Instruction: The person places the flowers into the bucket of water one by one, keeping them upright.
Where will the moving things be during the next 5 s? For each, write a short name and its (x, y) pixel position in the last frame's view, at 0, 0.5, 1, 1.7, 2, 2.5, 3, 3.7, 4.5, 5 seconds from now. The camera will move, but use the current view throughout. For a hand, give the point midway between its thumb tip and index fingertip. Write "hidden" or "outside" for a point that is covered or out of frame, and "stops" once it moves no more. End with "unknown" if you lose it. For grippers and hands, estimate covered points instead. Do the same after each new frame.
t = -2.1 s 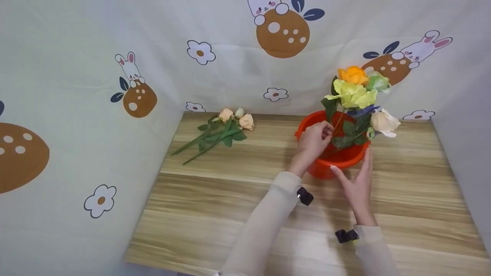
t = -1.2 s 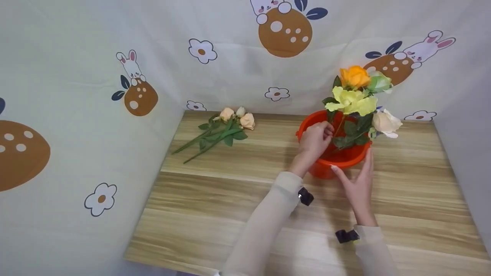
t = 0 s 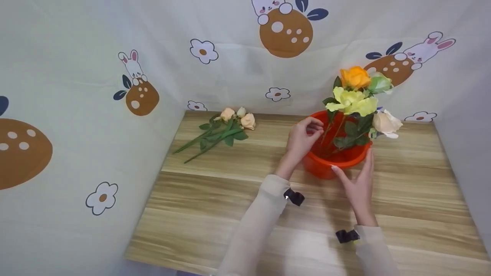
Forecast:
white tulip: (222, 137) (222, 137) (222, 137) (222, 137) (222, 137) (222, 137) (229, 138) (237, 129) (243, 117) (255, 106)
left hand: (320, 130) (296, 127) (260, 126) (223, 136) (217, 139) (215, 147) (222, 152) (231, 143) (242, 133) (256, 125)

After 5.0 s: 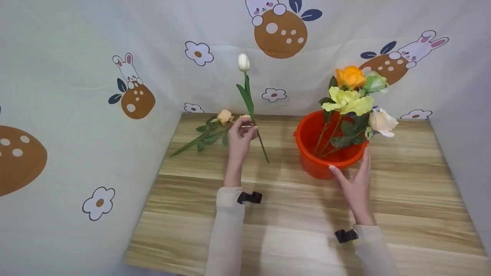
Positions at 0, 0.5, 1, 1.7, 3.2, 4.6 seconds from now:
white tulip: (251, 107) (269, 92) (294, 87) (319, 107) (313, 112) (313, 112)
left hand: (253, 126) (273, 117) (297, 113) (311, 130) (283, 123) (195, 145)

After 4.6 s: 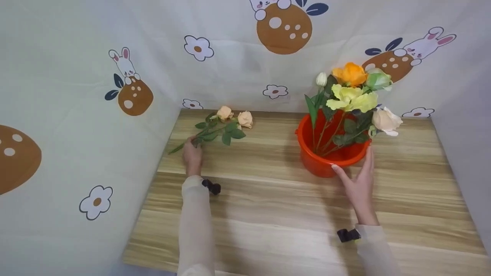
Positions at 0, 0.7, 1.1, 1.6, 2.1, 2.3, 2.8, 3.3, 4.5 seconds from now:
peach rose with few leaves: (213, 130) (217, 134) (218, 134) (227, 130) (237, 123) (239, 122) (260, 115) (279, 90) (340, 96)
leafy peach rose: (204, 130) (210, 134) (213, 133) (219, 141) (235, 150) stops
left hand: (194, 142) (198, 149) (203, 151) (215, 153) (223, 144) (228, 142) (248, 147) (274, 134) (326, 134)

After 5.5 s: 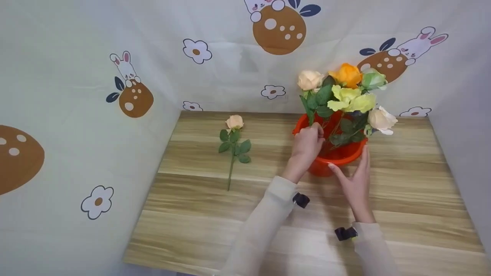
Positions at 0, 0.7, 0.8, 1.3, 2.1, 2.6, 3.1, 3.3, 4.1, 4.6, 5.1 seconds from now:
leafy peach rose: (233, 149) (233, 149) (233, 149) (233, 149) (233, 149) (231, 150) (231, 150) (231, 150) (241, 129) (267, 108) (312, 82)
left hand: (320, 138) (293, 126) (288, 126) (259, 132) (228, 155) (229, 164) (229, 164) (230, 163) (240, 149) (266, 134) (307, 111)

